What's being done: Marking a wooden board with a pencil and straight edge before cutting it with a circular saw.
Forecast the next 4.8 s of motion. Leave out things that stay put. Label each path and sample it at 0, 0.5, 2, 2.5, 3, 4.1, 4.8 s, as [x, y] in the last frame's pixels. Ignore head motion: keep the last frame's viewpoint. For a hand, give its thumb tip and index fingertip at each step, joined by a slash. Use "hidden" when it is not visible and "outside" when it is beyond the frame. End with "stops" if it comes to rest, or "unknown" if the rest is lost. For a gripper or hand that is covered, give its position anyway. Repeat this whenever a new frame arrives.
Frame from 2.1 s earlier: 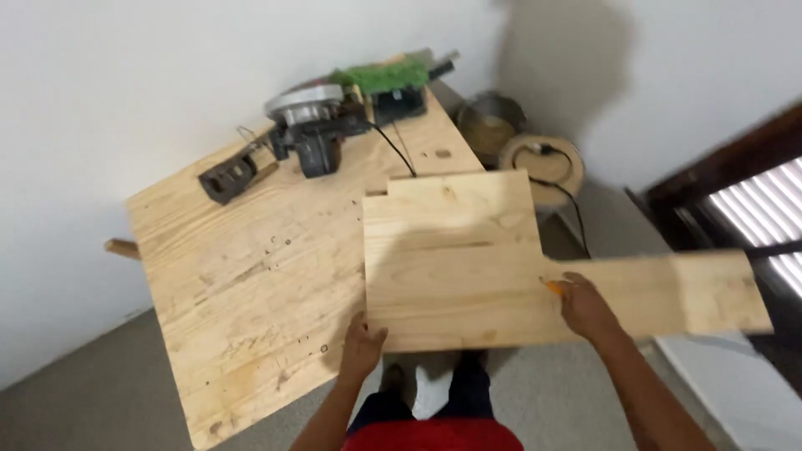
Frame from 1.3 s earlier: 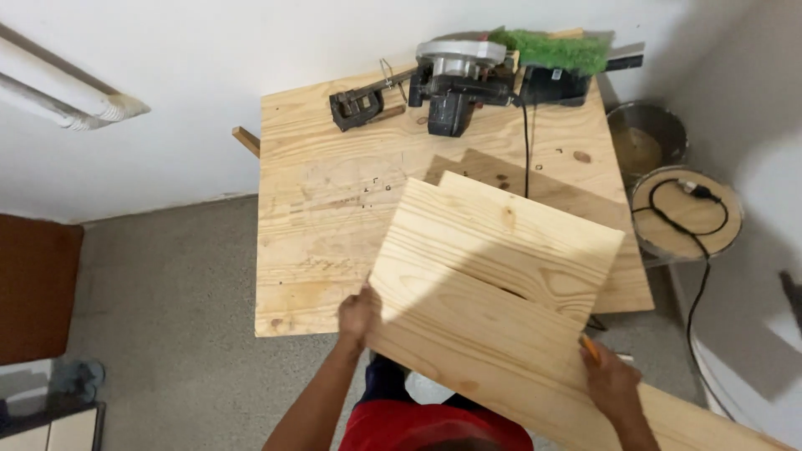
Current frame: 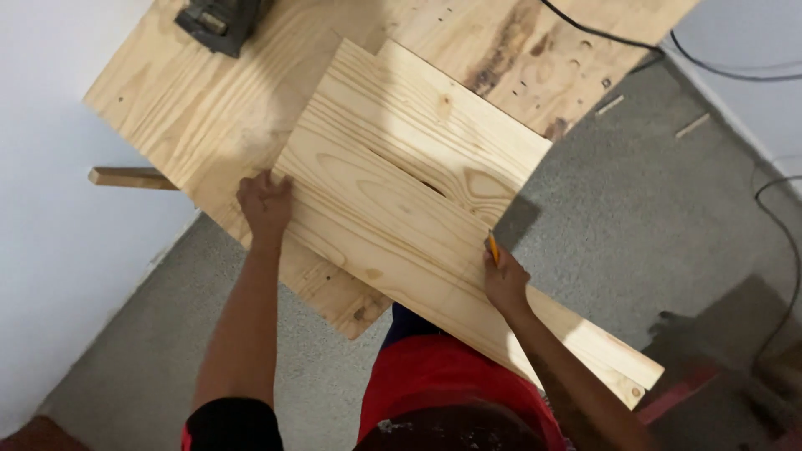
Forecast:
L-shaped pine board: [415, 215] [414, 217] [384, 239] stops
orange pencil: [494, 248] [486, 259] [432, 211] [460, 216] [462, 216] [446, 189] [454, 187]
left hand: [288, 181]/[274, 181] [293, 196]/[273, 181] [285, 246]/[270, 193] [279, 247]/[267, 194] [277, 250]/[263, 194] [276, 251]/[267, 209] [282, 244]/[272, 200]
right hand: [488, 252]/[487, 246] [484, 263]/[481, 257] [443, 217]/[444, 208] [464, 228]/[461, 203] [480, 234]/[479, 218] [456, 211]/[467, 185] [466, 209]/[475, 179]

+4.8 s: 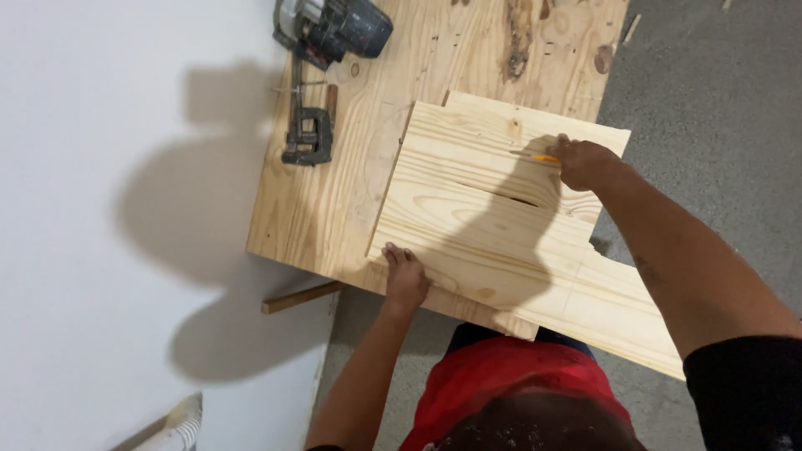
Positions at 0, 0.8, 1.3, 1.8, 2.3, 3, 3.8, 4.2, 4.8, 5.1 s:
left hand: [430, 283]/[405, 252] [429, 283]/[404, 253] [428, 284]/[406, 254] [429, 283]/[408, 260] stops
right hand: [571, 169]/[560, 143] [565, 171]/[556, 145] [567, 172]/[549, 153] stops

